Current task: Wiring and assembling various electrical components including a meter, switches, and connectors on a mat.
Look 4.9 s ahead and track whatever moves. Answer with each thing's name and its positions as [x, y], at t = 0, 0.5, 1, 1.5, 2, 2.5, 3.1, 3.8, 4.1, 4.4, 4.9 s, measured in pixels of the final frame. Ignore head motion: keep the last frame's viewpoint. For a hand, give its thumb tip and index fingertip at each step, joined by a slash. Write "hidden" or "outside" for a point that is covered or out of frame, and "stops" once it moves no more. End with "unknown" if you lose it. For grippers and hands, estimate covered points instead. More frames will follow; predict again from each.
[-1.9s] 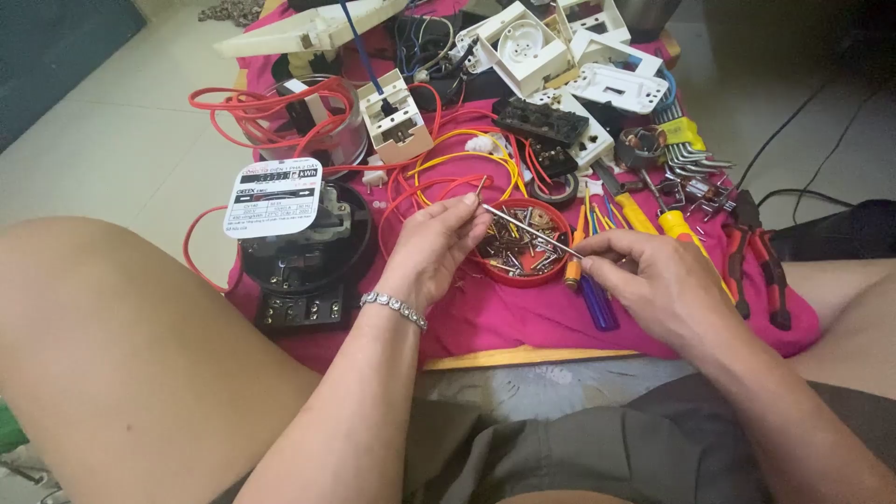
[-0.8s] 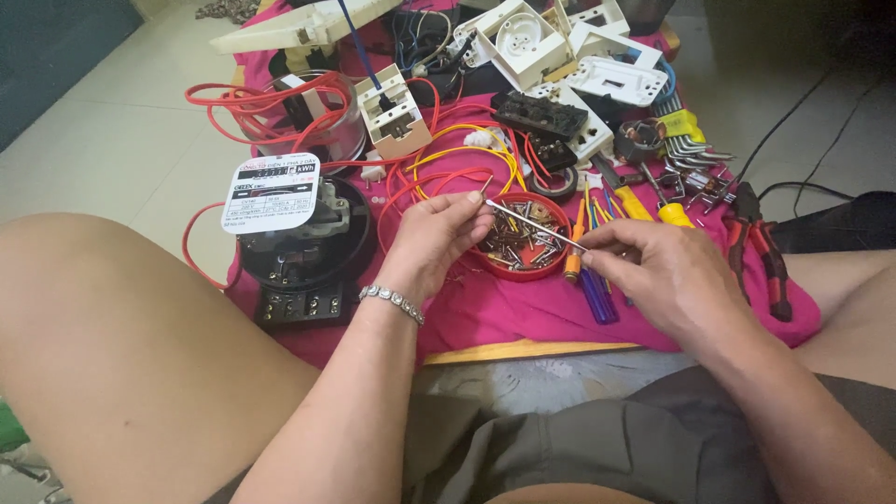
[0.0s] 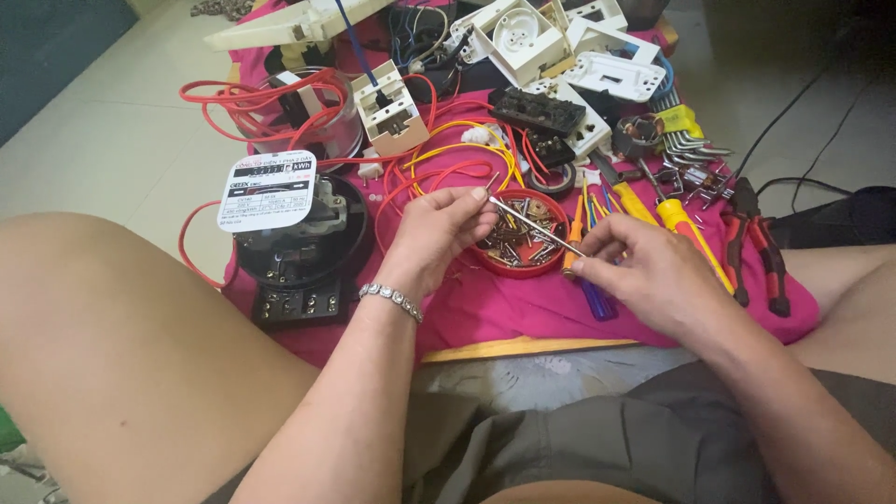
red-handled long screwdriver: [580, 253] [580, 259] [578, 258] [579, 262] [585, 272] [604, 287] [608, 294] [610, 298] [612, 297] [612, 295] [563, 247]
left hand: [482, 191]/[483, 192] [486, 192]/[486, 192] [488, 192]/[488, 193] [489, 191]/[490, 192] [489, 190]/[489, 188] [494, 190]/[496, 189] [491, 192]/[498, 192] [503, 195]/[504, 193] stops
right hand: [585, 276]/[582, 260] [579, 276]/[584, 265] [579, 271]/[580, 262] [575, 274]/[575, 266] [571, 267]/[567, 269] [580, 259]/[569, 280] [580, 257]/[561, 277] [571, 258]/[564, 277] [571, 253]/[563, 266] [576, 258]/[562, 264] [577, 261]/[562, 255]

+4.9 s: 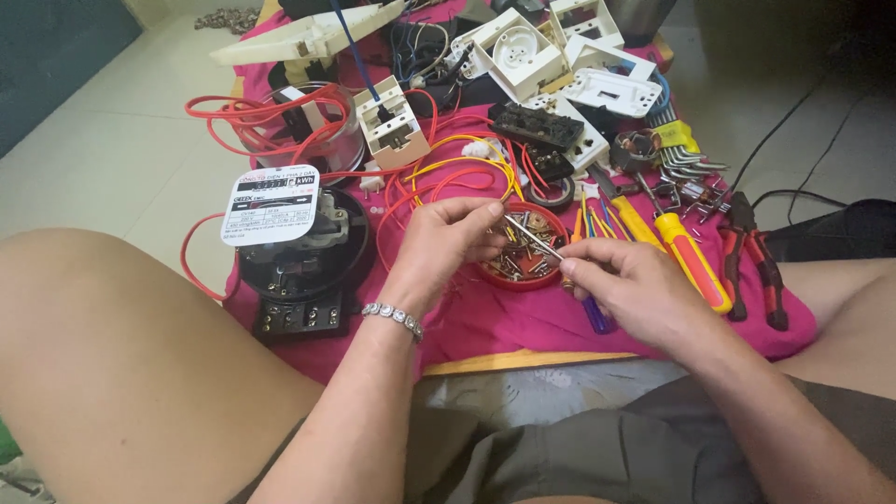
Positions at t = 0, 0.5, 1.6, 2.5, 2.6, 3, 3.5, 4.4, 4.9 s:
red-handled long screwdriver: [560, 258] [562, 261] [620, 317] [620, 312] [623, 316] [641, 280] [634, 272] [636, 302] [636, 302]
red wire with stripped ends: [437, 188] [439, 187] [442, 187] [440, 183] [443, 185] [433, 180] [427, 181] [413, 196] [413, 195]
black electrical tape roll: [549, 192] [549, 192] [549, 192] [549, 192] [549, 192] [549, 192] [549, 192] [546, 189] [576, 190]
left hand: [496, 208]/[498, 205] [497, 213]/[499, 210] [508, 211]/[513, 210] [504, 209]/[509, 208] [504, 211]/[509, 211] [485, 195]/[483, 188] [484, 188]/[482, 186] [505, 219]/[505, 206] [486, 227]/[488, 218]
right hand: [574, 271]/[558, 265] [575, 269]/[559, 269] [570, 258]/[578, 282] [560, 250]/[553, 266] [557, 248]/[553, 270] [620, 227]/[626, 200] [619, 230]/[619, 195] [579, 190]/[588, 196] [602, 189]/[608, 189]

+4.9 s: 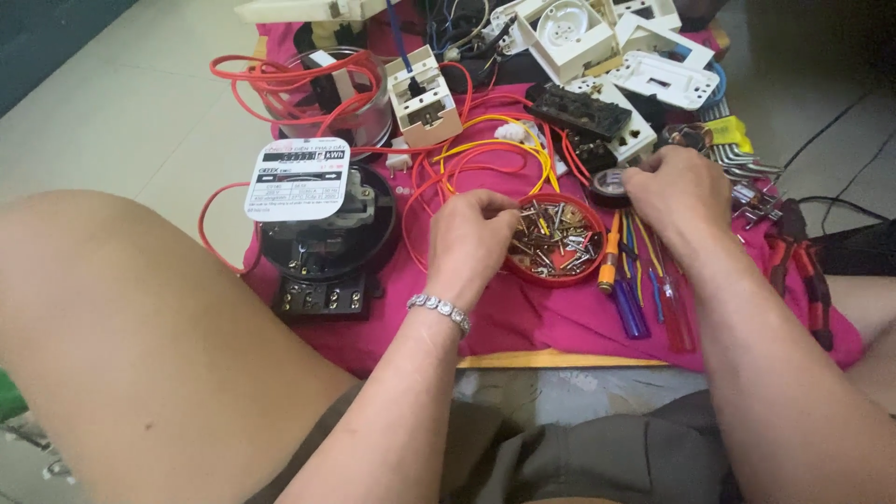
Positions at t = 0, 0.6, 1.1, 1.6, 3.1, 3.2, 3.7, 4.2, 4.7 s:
red wire with stripped ends: [437, 182] [440, 180] [438, 182] [439, 179] [434, 180] [436, 180] [446, 174] [446, 169] [560, 216]
black electrical tape roll: [612, 186] [637, 165] hidden hidden [671, 190] stops
small white switch module: hidden hidden hidden hidden [578, 157] [592, 165] [616, 191] [613, 201] [571, 198]
left hand: [512, 220]/[514, 210] [501, 214]/[504, 211] [507, 216]/[512, 207] [509, 217]/[514, 209] [512, 217]/[517, 208] [513, 217]/[519, 209] [534, 233]/[532, 213] [535, 227]/[536, 211] [566, 233]/[573, 213]
right hand: [635, 186]/[639, 186] [647, 168]/[637, 167] [638, 182]/[621, 183] [635, 182]/[625, 169] [580, 157]/[598, 156] [602, 169]/[606, 162] [628, 196]/[638, 183] [620, 222]/[627, 212] [562, 237]/[568, 207]

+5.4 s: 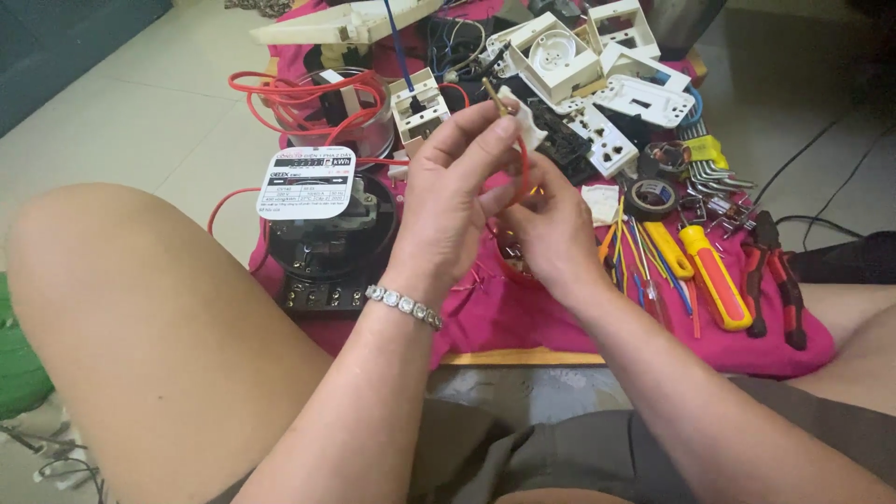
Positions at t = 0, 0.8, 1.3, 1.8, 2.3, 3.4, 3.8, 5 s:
red wire with stripped ends: [522, 168] [556, 154] [547, 168] [570, 154] [667, 236] [636, 333] [643, 350] [630, 368]
small white switch module: [521, 120] [464, 154] [457, 108] [524, 184] [594, 263] [564, 266] [525, 228] [550, 208]
left hand: [512, 120]/[508, 103] [454, 145]/[452, 128] [496, 139]/[482, 109] [467, 142]/[460, 122] [589, 249]/[614, 231] [561, 265]/[572, 252] [520, 227]/[528, 208] [546, 213]/[530, 189]
right hand: [495, 205]/[507, 177] [604, 168]/[594, 160] [576, 185]/[566, 171] [597, 183]/[583, 148] [664, 175]/[652, 145] [569, 236]/[569, 214] [588, 234]/[583, 237] [573, 239]/[574, 247]

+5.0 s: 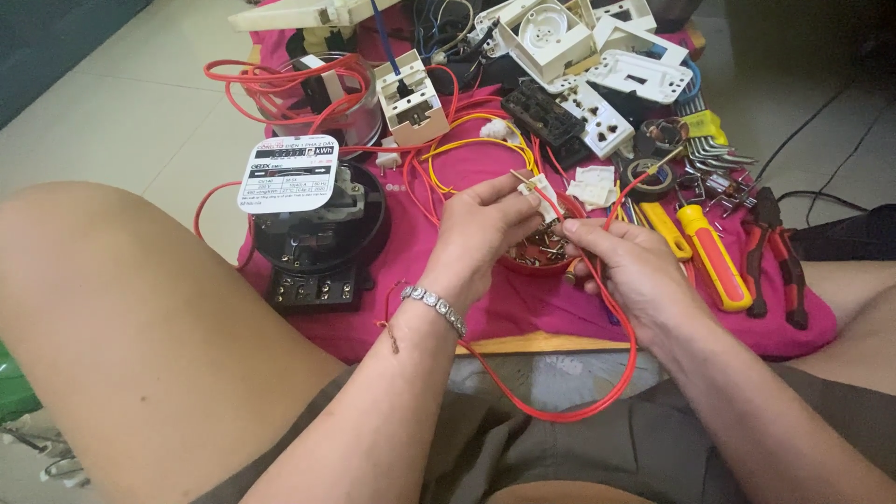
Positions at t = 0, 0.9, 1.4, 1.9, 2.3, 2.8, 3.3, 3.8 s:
small white switch module: [542, 196] [546, 192] [544, 188] [547, 185] [548, 184] [564, 185] stops
left hand: [538, 201]/[521, 177] [535, 185]/[524, 170] [529, 182]/[521, 169] [530, 180]/[526, 159] [532, 180]/[517, 151] [553, 193]/[545, 167] [559, 196]/[548, 178] [546, 191]/[543, 175]
right hand: [567, 227]/[568, 235] [556, 230]/[560, 236] [559, 224]/[565, 233] [567, 212]/[569, 222] [560, 205]/[559, 202] [573, 203]/[573, 207] [572, 210]/[569, 216] [566, 207]/[567, 215]

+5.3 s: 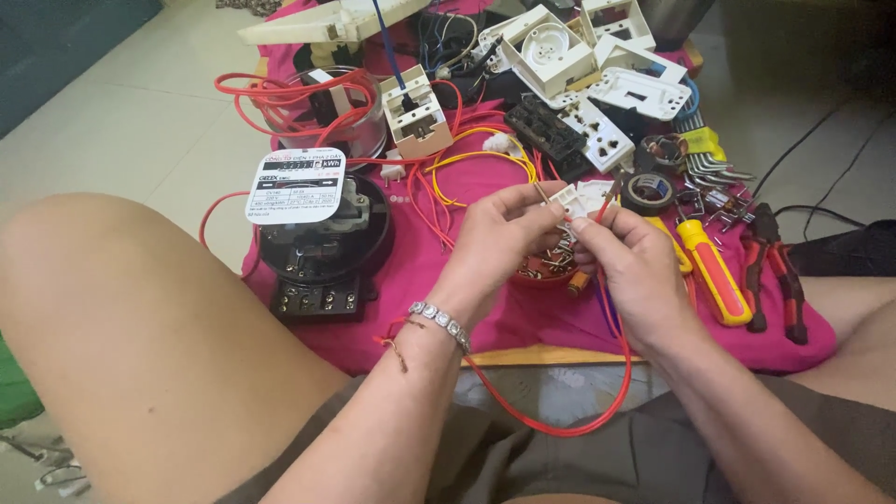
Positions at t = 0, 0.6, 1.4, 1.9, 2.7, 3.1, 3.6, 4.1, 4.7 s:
small white switch module: [568, 204] [561, 211] [560, 212] [546, 208] [547, 211] [549, 209] [558, 214] [554, 219] [549, 217]
left hand: [567, 207]/[558, 189] [565, 217]/[555, 193] [566, 219]/[556, 192] [550, 217]/[539, 192] [564, 228]/[553, 204] [563, 224]/[553, 200] [567, 218]/[556, 208] [558, 208]/[549, 203] [546, 196]/[537, 197]
right hand: [575, 222]/[573, 229] [569, 232]/[568, 242] [568, 231]/[566, 243] [589, 222]/[579, 213] [573, 232]/[578, 242] [577, 224]/[583, 246] [576, 233]/[585, 252] [572, 231]/[575, 248] [560, 227]/[561, 233]

